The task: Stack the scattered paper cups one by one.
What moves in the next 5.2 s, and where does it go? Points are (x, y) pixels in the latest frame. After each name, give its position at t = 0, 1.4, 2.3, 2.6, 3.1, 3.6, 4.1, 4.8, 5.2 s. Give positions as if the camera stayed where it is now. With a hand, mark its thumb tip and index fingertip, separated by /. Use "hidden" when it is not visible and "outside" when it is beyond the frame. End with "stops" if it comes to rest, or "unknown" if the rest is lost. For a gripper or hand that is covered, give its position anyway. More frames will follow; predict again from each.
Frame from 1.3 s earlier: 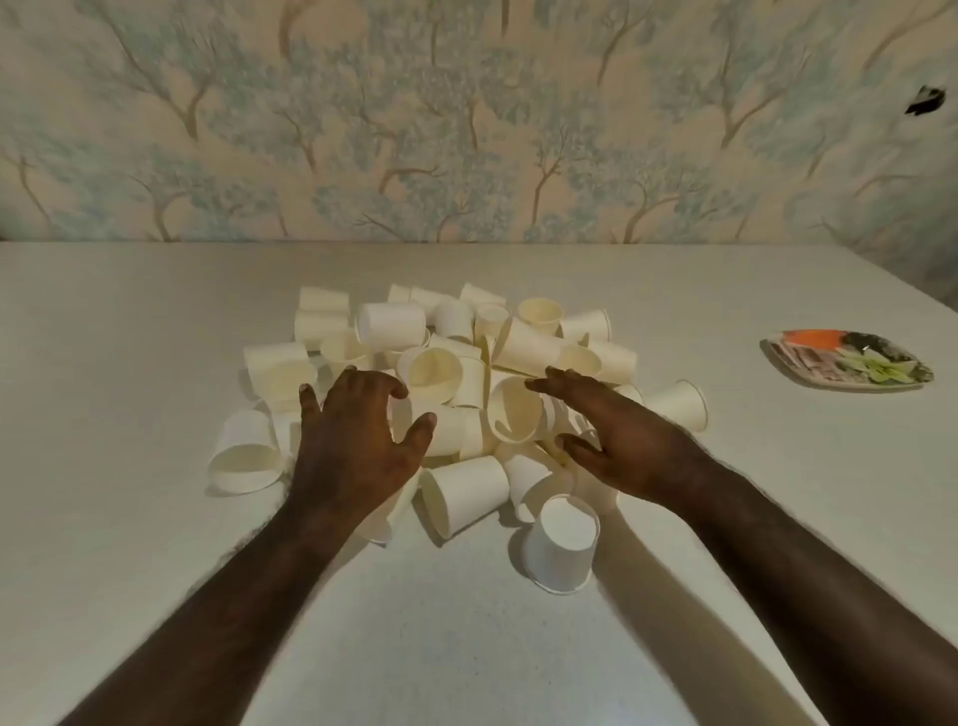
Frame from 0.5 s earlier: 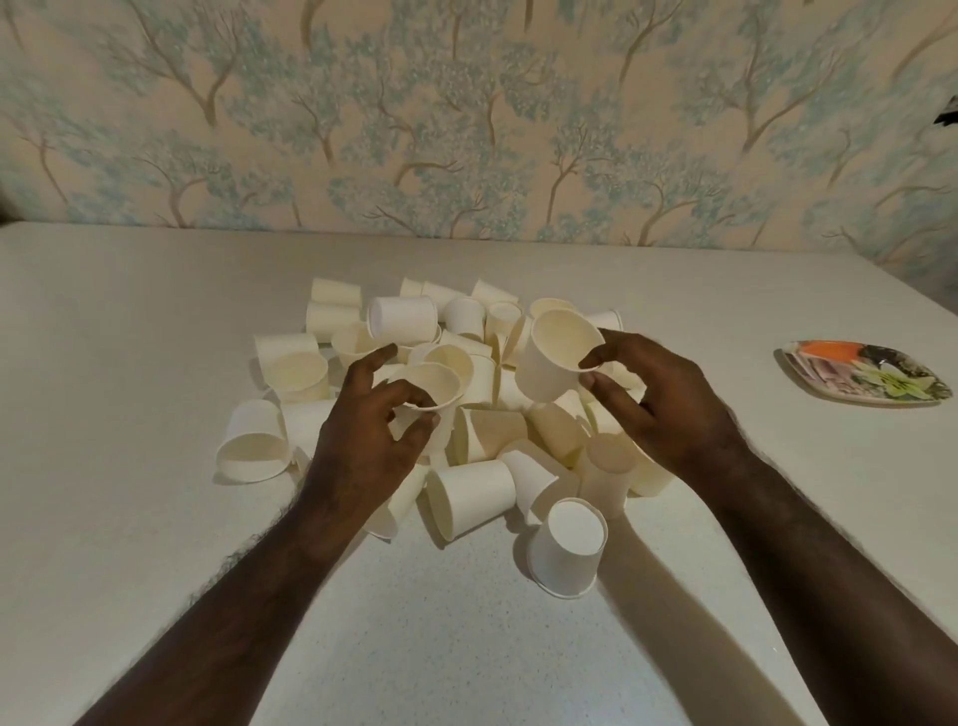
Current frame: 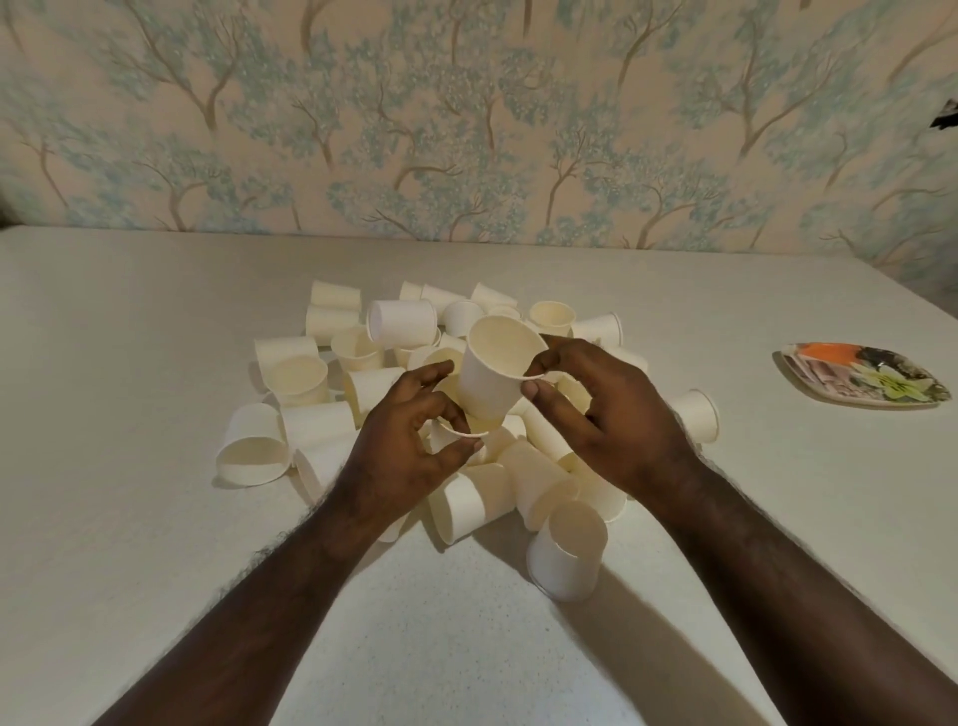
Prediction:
white paper cup (base of the stack): (461, 428) (445, 416) (497, 435) (490, 435) (487, 446) (450, 420) (448, 419) (482, 437) (469, 428)
white paper cup: (497, 367) (449, 369) (508, 396) hidden hidden hidden hidden hidden hidden
white paper cup: (567, 549) (566, 553) (561, 330) (514, 364) (518, 384) (459, 366) (455, 365) hidden hidden
white paper cup: (537, 482) (537, 482) (537, 482) (537, 482) (537, 482) (537, 482) (556, 436) (494, 384) (476, 371)
left hand: (483, 438)/(469, 425) (473, 408)/(434, 354) (525, 441)/(483, 351) (525, 440)/(477, 337) (537, 449)/(472, 329) (474, 411)/(433, 329) (469, 410)/(428, 329) (511, 443)/(476, 344) (493, 425)/(455, 344)
right hand: (531, 378)/(530, 362) (582, 591)/(547, 502) (593, 354)/(601, 306) (519, 393)/(557, 330) (521, 403)/(537, 332) (555, 469)/(541, 412) (574, 410)/(573, 403) (555, 345)/(537, 341) (609, 504)/(579, 420)

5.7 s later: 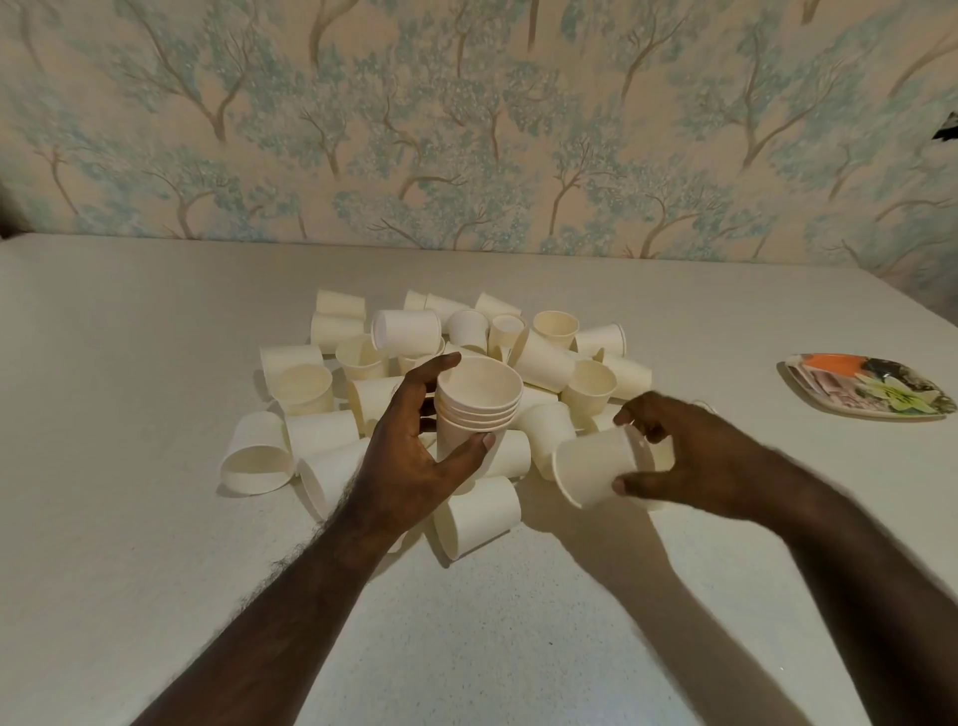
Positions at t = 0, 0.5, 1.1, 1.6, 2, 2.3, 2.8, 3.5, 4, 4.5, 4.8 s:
white paper cup (base of the stack): (472, 443) (496, 451) (488, 455) (491, 455) (492, 449) (480, 447) (491, 448) (509, 459) (501, 462) (519, 483) (542, 489)
white paper cup: (602, 466) (548, 351) (513, 372) (512, 381) (512, 395) (493, 387) (512, 388) hidden hidden hidden hidden
white paper cup: (647, 487) (647, 487) (647, 487) (652, 477) (655, 472) (656, 469) (654, 439) (535, 393) (528, 393) (549, 414) hidden
white paper cup: (549, 436) (549, 436) (549, 436) (549, 436) (549, 436) (549, 436) (549, 436) (549, 436) (576, 446) (641, 415) (758, 366)
left hand: (495, 438)/(458, 357) (525, 454)/(479, 352) (525, 454)/(444, 334) (531, 458)/(496, 362) (524, 448)/(466, 335) (500, 440)/(446, 339) (514, 440)/(475, 354) (545, 456)/(499, 344) (527, 449)/(481, 366) (541, 468)/(493, 387) (561, 473)/(513, 391)
right hand: (613, 486)/(614, 421) (568, 382)/(580, 350) (521, 413)/(544, 353) (528, 408)/(537, 316) (534, 429)/(526, 348) (640, 446)/(650, 395) (674, 436)/(675, 425) (567, 417)/(546, 405) (553, 432)/(552, 383) (606, 376)/(594, 373) (650, 341)/(634, 334)

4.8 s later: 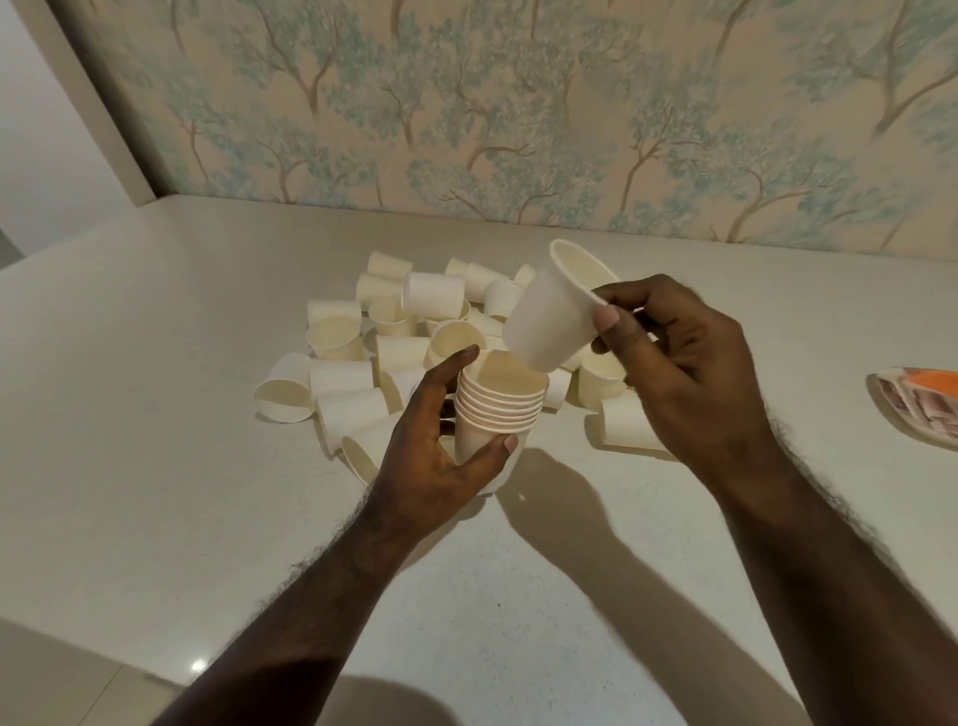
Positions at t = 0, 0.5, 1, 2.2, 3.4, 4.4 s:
white paper cup (base of the stack): (489, 449) (442, 432) (392, 341) (393, 321) (414, 329) (407, 318)
white paper cup: (557, 307) (456, 358) (376, 256) hidden hidden hidden
white paper cup: (463, 482) (463, 482) (459, 474) (425, 243) hidden hidden
white paper cup: (371, 449) (371, 449) (371, 449) (371, 449) (463, 228) (422, 232)
left hand: (516, 438)/(474, 349) (474, 420)/(422, 329) (411, 319)/(356, 243) (411, 307)/(371, 227) (443, 329)/(407, 244) (421, 295)/(385, 230)
right hand: (604, 308)/(589, 299) (500, 372)/(489, 318) (452, 489)/(419, 452) (435, 382)/(422, 343) (481, 212)/(495, 212) (479, 423)/(478, 410)

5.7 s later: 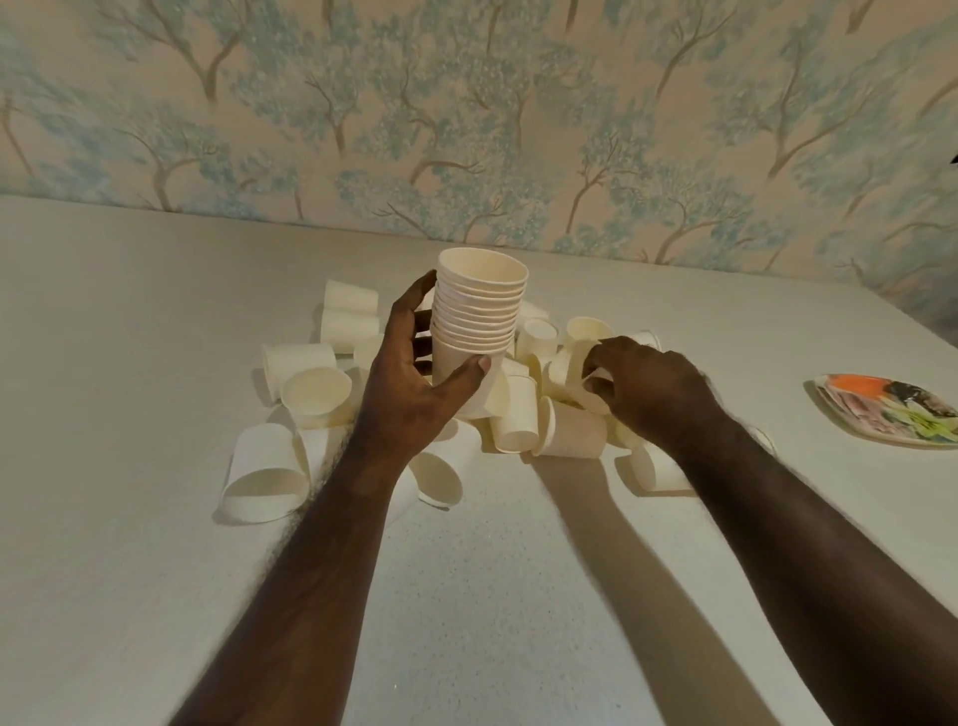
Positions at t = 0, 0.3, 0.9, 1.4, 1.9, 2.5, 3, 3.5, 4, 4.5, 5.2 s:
white paper cup (base of the stack): (465, 382) (469, 384) (455, 376) (389, 348) (395, 353) (456, 381) (387, 351) (395, 356) (450, 380) (434, 375) (439, 376)
white paper cup: (578, 371) (603, 244) (479, 257) (385, 225) (396, 232) hidden hidden hidden hidden hidden hidden
white paper cup: (445, 463) (445, 463) (445, 463) (435, 470) (496, 317) (498, 276) (384, 226) (395, 230) hidden hidden hidden
white paper cup: (479, 395) (479, 395) (479, 395) (479, 395) (479, 395) (479, 395) (479, 395) (500, 350) (534, 252) (453, 250) (457, 252)
white paper cup: (570, 430) (570, 430) (570, 430) (570, 430) (570, 430) (570, 430) (570, 430) (570, 430) (570, 430) (570, 430) (558, 360)
left hand: (487, 354)/(432, 273) (493, 360)/(439, 280) (477, 350)/(417, 268) (410, 323)/(336, 255) (414, 333)/(344, 263) (488, 372)/(437, 275) (409, 327)/(336, 261) (414, 330)/(344, 263) (477, 384)/(438, 286) (454, 353)/(403, 275) (459, 353)/(407, 280)
right hand: (589, 376)/(588, 364) (643, 242)/(639, 251) (517, 298)/(522, 236) (433, 472)/(433, 433) (543, 294)/(551, 278) (539, 240)/(531, 240) (466, 476)/(456, 420) (534, 323)/(529, 312) (582, 223)/(575, 204) (550, 350)/(533, 330) (580, 349)/(590, 346)

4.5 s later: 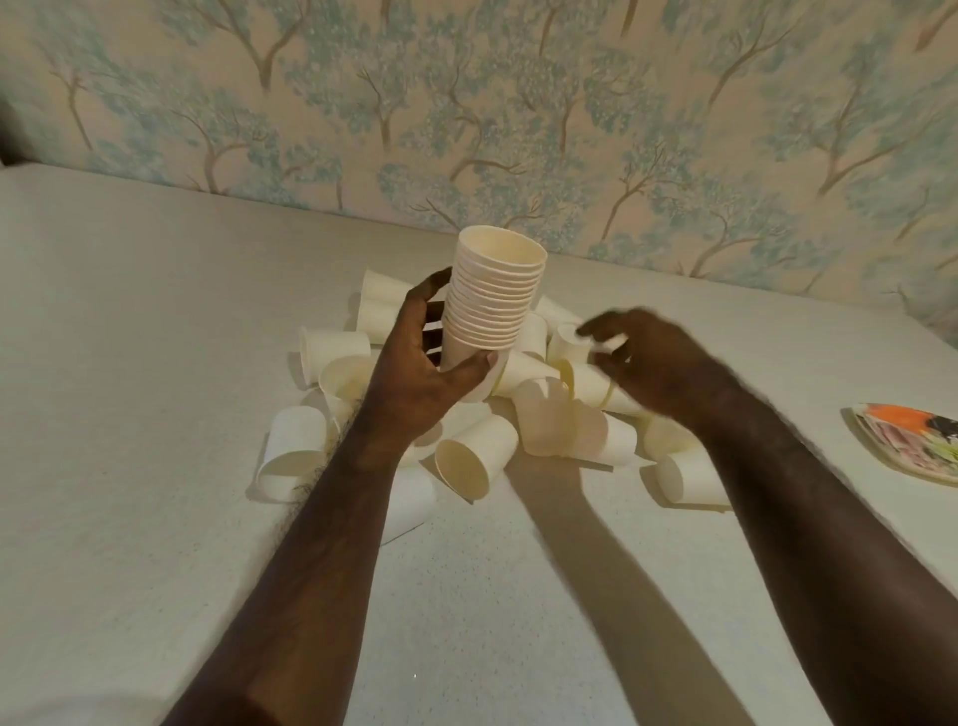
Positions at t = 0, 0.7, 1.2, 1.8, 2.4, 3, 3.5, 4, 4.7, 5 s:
white paper cup (base of the stack): (473, 371) (477, 373) (491, 382) (464, 365) (469, 371) (505, 387) (537, 408) (556, 422) (559, 436) (562, 439)
white paper cup: (602, 436) (598, 366) (550, 255) (481, 234) (496, 242) hidden hidden hidden hidden hidden
white paper cup: (543, 416) (543, 416) (543, 416) (532, 418) (632, 208) (552, 249) (589, 276) hidden hidden hidden
white paper cup: (668, 436) (668, 436) (668, 436) (668, 436) (668, 436) (668, 436) (670, 422) (721, 236) (619, 308) (621, 311)
left hand: (495, 351)/(450, 270) (500, 352)/(453, 275) (526, 372)/(486, 286) (487, 342)/(432, 268) (494, 349)/(443, 273) (529, 370)/(487, 285) (564, 392)/(522, 305) (586, 425)/(558, 333) stops
right hand: (588, 356)/(573, 335) (621, 357)/(630, 355) (580, 268)/(579, 258) (526, 424)/(534, 367) (676, 203)/(672, 187) (675, 280)/(673, 245) (680, 424)/(681, 423) (786, 240)/(777, 232) (738, 390)/(769, 365) (739, 453)/(782, 427)

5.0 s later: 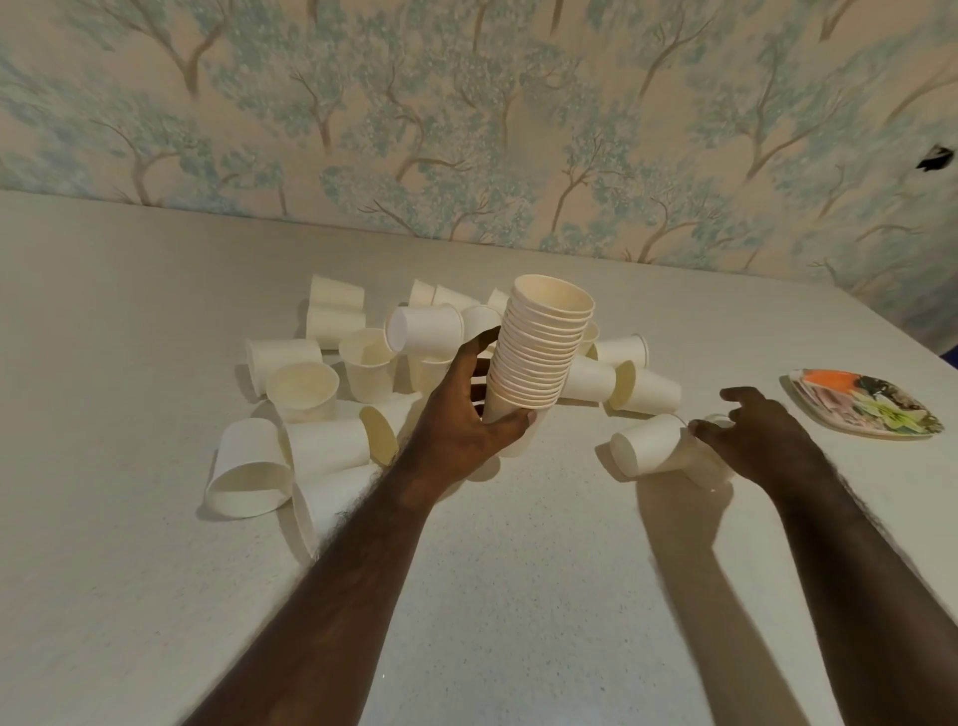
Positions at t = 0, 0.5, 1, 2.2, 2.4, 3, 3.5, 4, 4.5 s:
white paper cup (base of the stack): (513, 427) (514, 425) (506, 424) (505, 423) (501, 422) (529, 433) (551, 446) (576, 455) (613, 468)
white paper cup: (711, 454) (737, 479) (640, 413) (544, 285) (538, 283) hidden hidden hidden hidden
white paper cup: (651, 446) (651, 446) (651, 446) (600, 442) (640, 331) (577, 285) (567, 299) (578, 308) hidden
white paper cup: (647, 389) (647, 389) (647, 389) (647, 389) (647, 389) (647, 389) (634, 390) (686, 343) (655, 311)
left hand: (538, 409)/(503, 330) (539, 407)/(502, 327) (532, 407)/(493, 325) (528, 406)/(490, 328) (525, 405)/(487, 328) (553, 420)/(522, 335) (569, 425)/(521, 353) (596, 431)/(542, 362) (626, 446)/(583, 376)
right hand: (685, 425)/(724, 397) (715, 441)/(742, 437) (655, 388)/(644, 387) (607, 419)/(611, 399) (677, 314)/(670, 296) (605, 290)/(586, 284) (639, 425)/(625, 364) (706, 339)/(705, 340) (682, 306)/(671, 308)

